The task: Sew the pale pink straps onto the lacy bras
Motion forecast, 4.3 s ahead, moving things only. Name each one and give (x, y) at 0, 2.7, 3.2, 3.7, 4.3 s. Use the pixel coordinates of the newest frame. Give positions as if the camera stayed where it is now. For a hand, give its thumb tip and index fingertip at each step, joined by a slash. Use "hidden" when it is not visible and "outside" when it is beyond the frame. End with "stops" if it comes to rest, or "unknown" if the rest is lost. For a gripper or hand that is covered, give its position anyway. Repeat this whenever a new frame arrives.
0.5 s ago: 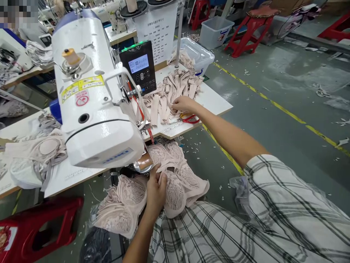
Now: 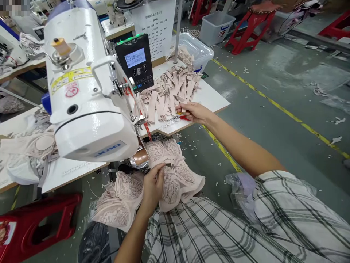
pale pink lacy bra: (176, 184) (150, 175) (154, 168) (152, 169) (150, 170)
left hand: (163, 170)/(165, 164) (140, 162)/(143, 158) (139, 164)/(143, 159) (136, 167)/(139, 162) (131, 169)/(131, 162)

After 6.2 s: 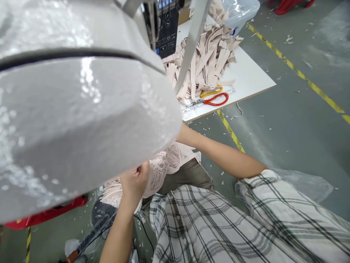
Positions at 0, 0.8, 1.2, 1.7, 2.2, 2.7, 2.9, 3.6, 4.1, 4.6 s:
pale pink lacy bra: (164, 164) (165, 163) (163, 163) (160, 165) (159, 165) (164, 180) (172, 187) (188, 183) (197, 180) (191, 202)
pale pink strap: hidden hidden hidden hidden hidden (191, 208) (200, 211) (260, 131) (194, 163) (180, 187)
left hand: (145, 159)/(148, 151) (143, 158)/(146, 152) (138, 159)/(140, 153) (133, 160)/(134, 154) (137, 161)/(136, 163) (146, 180)/(146, 193) (160, 183)/(161, 191) unknown
right hand: (153, 128)/(152, 128) (152, 127)/(152, 127) (150, 127)/(151, 127) (150, 129)/(148, 129) (152, 135)/(154, 135) (185, 218)/(179, 221) (200, 230)/(199, 242) (330, 90)/(320, 105) (208, 171)/(208, 163) (184, 191)/(180, 189)

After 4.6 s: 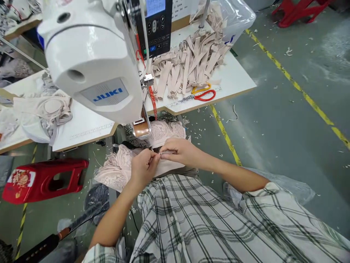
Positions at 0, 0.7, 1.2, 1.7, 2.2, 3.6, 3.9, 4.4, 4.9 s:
pale pink lacy bra: (167, 165) (166, 161) (169, 163) (156, 159) (159, 151) (155, 143) (152, 143) (154, 142) (156, 135)
pale pink strap: (160, 154) (155, 144) (151, 147) (148, 149) (150, 139) (144, 130) hidden hidden hidden
left hand: (158, 154)/(158, 159) (151, 152)/(154, 152) (153, 153)/(152, 155) (147, 145)/(149, 148) (147, 147)/(150, 145) (134, 139)/(142, 132) (133, 139)/(141, 130) (136, 138)/(142, 130) (135, 134)/(140, 127)
right hand: (162, 156)/(160, 156) (159, 161)/(157, 160) (157, 156)/(157, 159) (152, 151)/(148, 153) (152, 137)/(154, 141) (146, 125)/(152, 129) (146, 129)/(141, 124) (151, 130)/(145, 121) (147, 120)/(139, 116)

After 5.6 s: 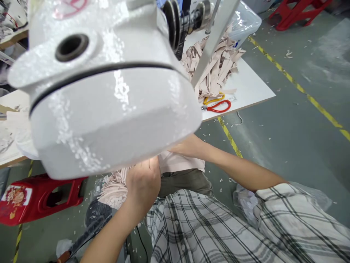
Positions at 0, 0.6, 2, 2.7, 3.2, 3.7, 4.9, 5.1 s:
pale pink lacy bra: (178, 162) (174, 163) (162, 184) (174, 183) (181, 180) (172, 186) (164, 189) (164, 187)
red and yellow scissors: (214, 105) (214, 105) (214, 105) (214, 105) (203, 140) (188, 184) (173, 186) (177, 186)
left hand: (150, 161)/(155, 152) (146, 163)/(150, 153) (144, 173)/(149, 173) (153, 169)/(155, 177) (159, 171)/(162, 175) (156, 172)/(161, 173) (151, 174)/(155, 178) (154, 172)/(157, 177)
right hand: (163, 142)/(153, 138) (160, 144)/(151, 138) (152, 180)/(153, 178) (164, 167)/(159, 167) unknown

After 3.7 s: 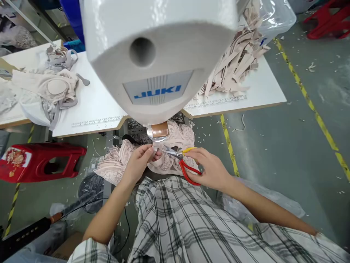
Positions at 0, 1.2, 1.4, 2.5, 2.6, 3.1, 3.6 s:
pale pink lacy bra: (167, 162) (159, 164) (160, 162) (174, 160) (175, 159) (172, 162) (180, 158)
pale pink strap: (157, 148) (149, 150) (150, 148) (153, 150) (151, 150) (162, 141) (175, 130)
red and yellow scissors: (183, 161) (169, 161) (172, 161) (193, 154) (200, 141) (198, 110) (198, 110)
left hand: (155, 148)/(159, 150) (149, 148)/(152, 153) (152, 147)/(154, 153) (150, 146)/(153, 148) (148, 146)/(150, 144) (146, 146)/(146, 149) (166, 141)/(167, 151)
right hand: (187, 169)/(183, 156) (171, 166)/(166, 154) (177, 165)/(170, 156) (194, 157)/(189, 148) (201, 145)/(197, 137) (201, 118)/(200, 112) (175, 130)/(177, 134)

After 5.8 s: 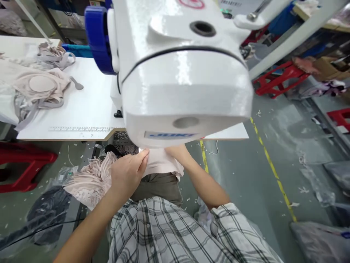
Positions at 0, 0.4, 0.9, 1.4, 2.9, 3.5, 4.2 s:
pale pink lacy bra: (162, 162) (158, 162) (155, 163) (156, 173) (170, 237) (178, 191) (164, 195)
pale pink strap: hidden hidden hidden (159, 151) (147, 214) (161, 196) (173, 181)
left hand: (145, 156)/(146, 152) (140, 155)/(143, 152) (135, 155)/(139, 154) (138, 159)/(142, 154) (163, 236)/(161, 221) (165, 181)/(160, 165) (157, 169)/(155, 175)
right hand: (159, 137)/(156, 137) (156, 139)/(153, 134) (158, 139)/(154, 132) (162, 150)/(160, 150) unknown

